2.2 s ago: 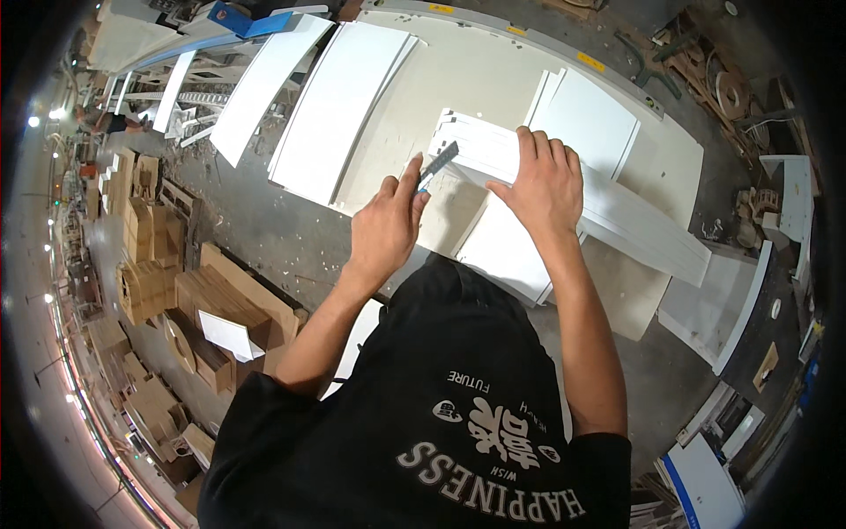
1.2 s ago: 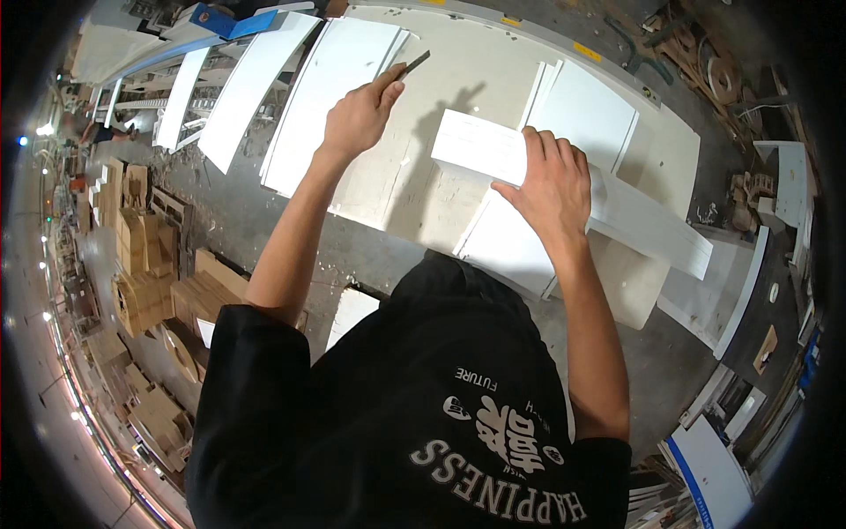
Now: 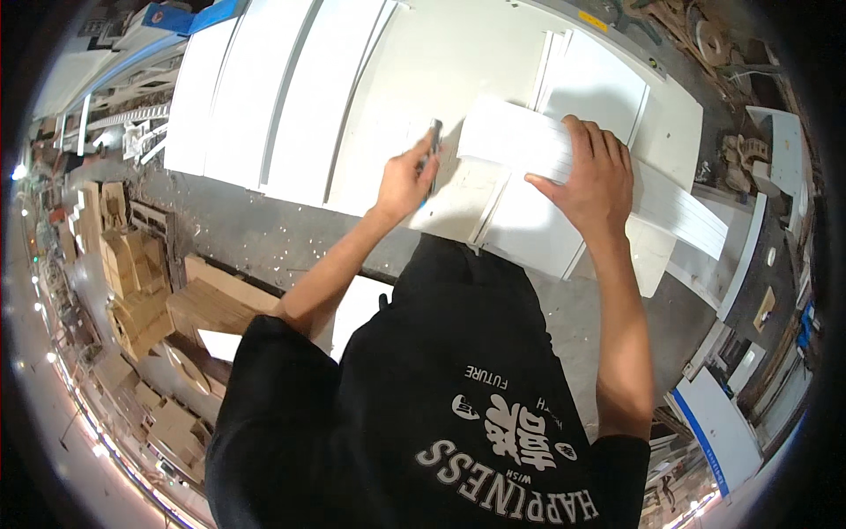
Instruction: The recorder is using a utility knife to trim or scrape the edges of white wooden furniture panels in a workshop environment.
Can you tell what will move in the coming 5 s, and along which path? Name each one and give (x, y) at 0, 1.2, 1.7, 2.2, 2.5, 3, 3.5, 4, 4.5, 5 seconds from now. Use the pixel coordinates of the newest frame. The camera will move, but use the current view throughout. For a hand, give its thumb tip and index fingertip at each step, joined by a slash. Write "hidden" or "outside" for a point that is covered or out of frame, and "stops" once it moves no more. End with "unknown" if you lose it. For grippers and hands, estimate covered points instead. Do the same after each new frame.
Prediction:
blue utility knife: (431, 156) (453, 204) (453, 204) (453, 204) (453, 204) (453, 204) (453, 204) (407, 196) (497, 82) (455, 99)
thick stack of long white panels: (598, 172) (586, 178) (572, 239) (568, 222) (597, 219) (612, 213) (616, 218) (605, 203) (605, 206) (615, 209)
left hand: (440, 162)/(437, 127) (413, 148)/(405, 117) (462, 137)/(455, 158) (456, 103)/(439, 117) (413, 105)/(457, 90) (441, 140)/(481, 90) (443, 153)/(453, 116) (413, 188)/(410, 173) (485, 87)/(480, 71) (462, 91)/(450, 81)
right hand: (542, 176)/(571, 120) (661, 255)/(666, 237) (668, 270)/(655, 271) (678, 262)/(666, 254) (700, 271)/(681, 250) (700, 295)/(703, 267) (538, 204)/(598, 139) (542, 189)/(586, 142) stops

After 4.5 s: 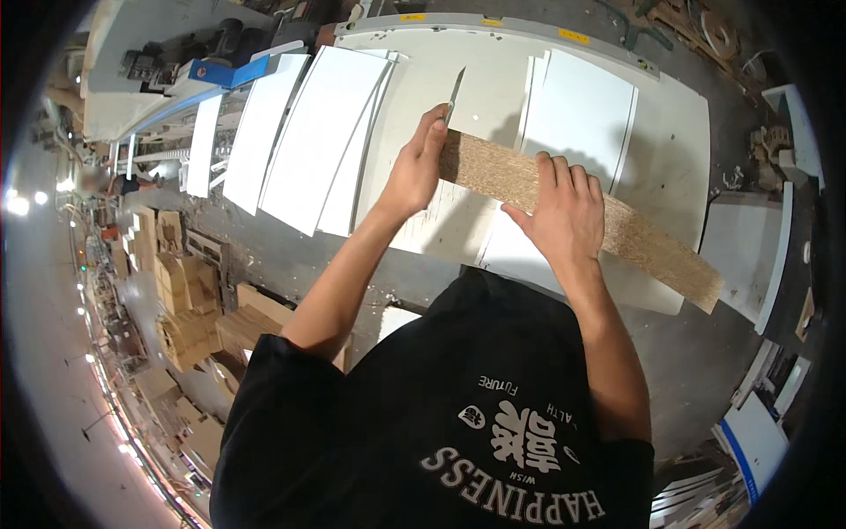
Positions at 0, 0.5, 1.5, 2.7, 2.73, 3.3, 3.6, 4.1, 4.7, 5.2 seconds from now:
blue utility knife: (446, 116) (416, 136) (456, 99) (431, 146) (433, 144) (435, 138) (460, 194) stops
thick stack of long white panels: (579, 212) (595, 214) (589, 208) (584, 209) (585, 210) (581, 206) (591, 215) (605, 217) (591, 213) (476, 384)
left hand: (442, 122)/(449, 109) (427, 128)/(424, 121) (461, 113)/(442, 124) (426, 162)/(431, 133) (428, 159)/(433, 130) (435, 146)/(437, 134) (426, 135)/(466, 125) (399, 134)/(436, 119) (376, 156)/(389, 144) (414, 422)/(433, 399)
right hand: (514, 207)/(545, 158) (514, 204)/(542, 155) (515, 205)/(544, 155) (518, 204)/(548, 154) (518, 203)/(549, 153) (516, 205)/(547, 153) (511, 207)/(545, 156) (672, 293)/(726, 279) (702, 270)/(703, 250) (541, 268)/(546, 228)

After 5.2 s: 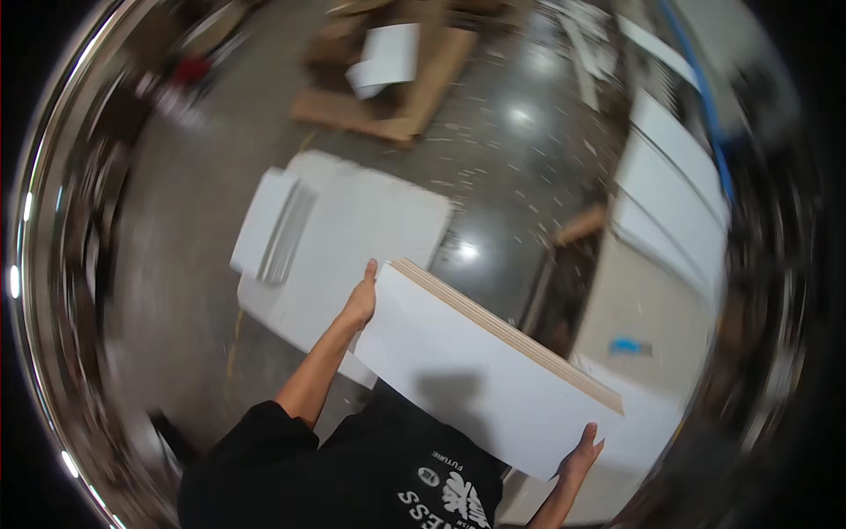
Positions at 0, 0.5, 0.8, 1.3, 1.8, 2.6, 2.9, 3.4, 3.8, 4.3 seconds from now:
thick stack of long white panels: (478, 370) (305, 310) (298, 262) (320, 249) (314, 245) (314, 245) (314, 245) (314, 245) hidden hidden
left hand: (366, 262)/(386, 280) (239, 339)/(271, 336) (267, 311)/(288, 318) (298, 289)/(308, 299) (325, 301)/(341, 305) (349, 350)/(355, 355) (335, 331)/(340, 334) (380, 298)/(382, 301) (592, 352)/(591, 338) (577, 369)/(584, 355)
right hand: (593, 421)/(601, 413) (370, 223)/(396, 226) (328, 193)/(350, 193) (332, 201)/(348, 200) (358, 216)/(375, 222) (396, 276)/(408, 281) (444, 321)/(446, 324) (477, 443)/(474, 441) (522, 456)/(511, 450) (555, 426)/(548, 430)

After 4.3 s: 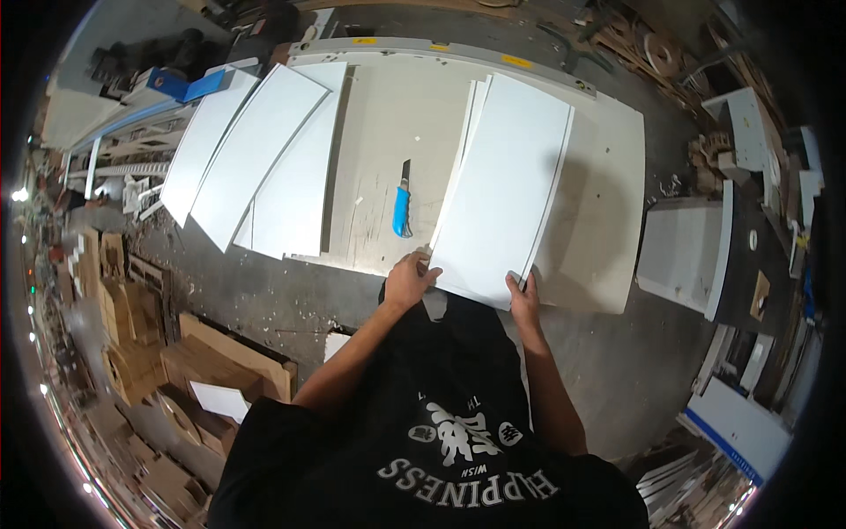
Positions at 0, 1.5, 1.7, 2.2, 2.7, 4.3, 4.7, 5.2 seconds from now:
blue utility knife: (402, 201) (380, 260) (384, 303) (415, 295) (416, 292) (493, 338) (509, 334) (428, 316)
stack of grooved white panels: (502, 188) (489, 210) stops
left hand: (438, 273)/(425, 259) (382, 257)/(385, 264) (389, 297)/(386, 296) (416, 306)/(407, 302) (418, 305)/(408, 302) (484, 351)/(477, 333) (492, 350)/(485, 334) (430, 312)/(416, 311)
right hand: (507, 274)/(518, 266) (449, 264)/(453, 230) (451, 263)/(452, 228) (452, 261)/(453, 227) (451, 262)/(452, 226) (454, 239)/(449, 214) (451, 238)/(446, 215) (504, 252)/(529, 233)

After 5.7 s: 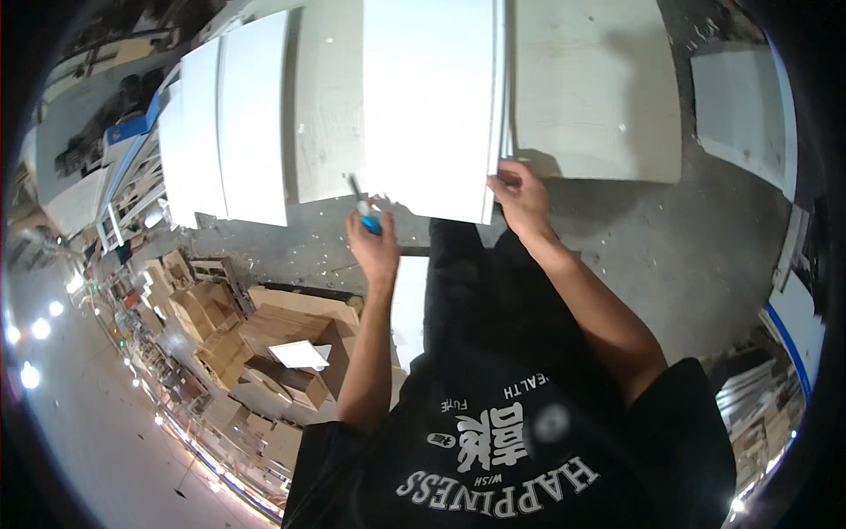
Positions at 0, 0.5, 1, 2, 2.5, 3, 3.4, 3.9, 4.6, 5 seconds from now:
blue utility knife: (366, 216) (463, 246) (502, 242) (499, 254) (368, 223) (375, 149) stops
stack of grooved white panels: (434, 95) (442, 95) (452, 98) (452, 98) (452, 98) (456, 67) (464, 65) (489, 98) (505, 110) (575, 158)
left hand: (387, 212)/(374, 206) (470, 255)/(460, 248) (514, 260)/(499, 258) (506, 253)/(488, 254) (371, 227)/(379, 231) (418, 156)/(376, 141) (425, 152)/(400, 145) (457, 205)/(426, 174) (472, 19)/outside (493, 109)/(447, 96)
right hand: (491, 180)/(497, 170) (481, 121)/(500, 77) (417, 144)/(407, 96) (411, 145)/(400, 98) (548, 102)/(549, 88) (491, 177)/(510, 165) (490, 179)/(517, 164) (550, 224)/(561, 210) (562, 227)/(554, 213) (665, 231)/(658, 231)

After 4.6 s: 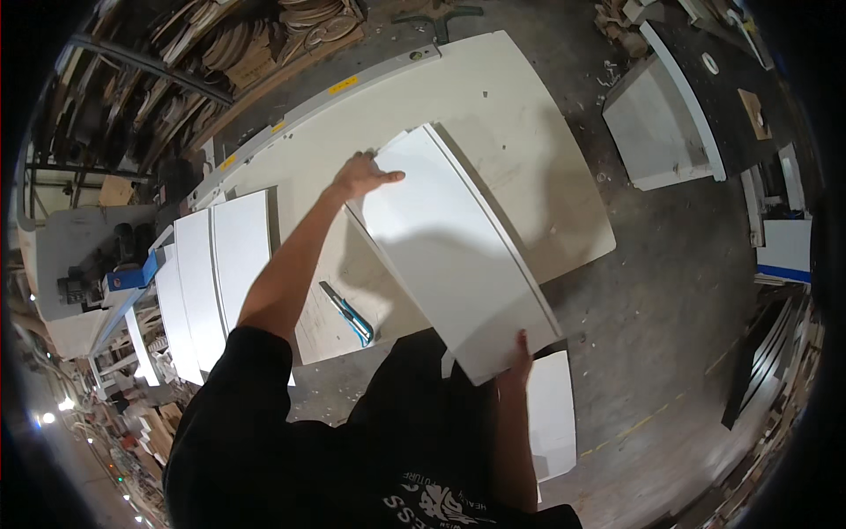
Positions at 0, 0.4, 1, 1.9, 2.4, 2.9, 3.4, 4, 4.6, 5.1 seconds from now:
blue utility knife: (348, 315) (348, 315) (348, 315) (348, 315) (348, 315) (348, 315) (348, 315) (348, 315) (386, 296) (453, 407)
stack of grooved white panels: (449, 251) (518, 270) (558, 262) (503, 258) (513, 257) (509, 254) (499, 247) (511, 269) (512, 279) (514, 276)
left hand: (404, 181)/(370, 157) (439, 256)/(400, 255) (503, 321)/(490, 323) (503, 366)/(468, 372) (514, 366)/(466, 380) (515, 368)/(453, 386) (507, 376)/(450, 391) (500, 386)/(451, 389) (404, 306)/(387, 307) (442, 410)/(434, 391)
right hand: (526, 330)/(517, 320) (616, 287)/(612, 289) (628, 192)/(622, 190) (548, 129)/(533, 116) (552, 137)/(528, 113) (551, 123)/(519, 89) (547, 120)/(515, 93) (550, 310)/(465, 255) (506, 361)/(472, 342) (504, 358)/(467, 344)

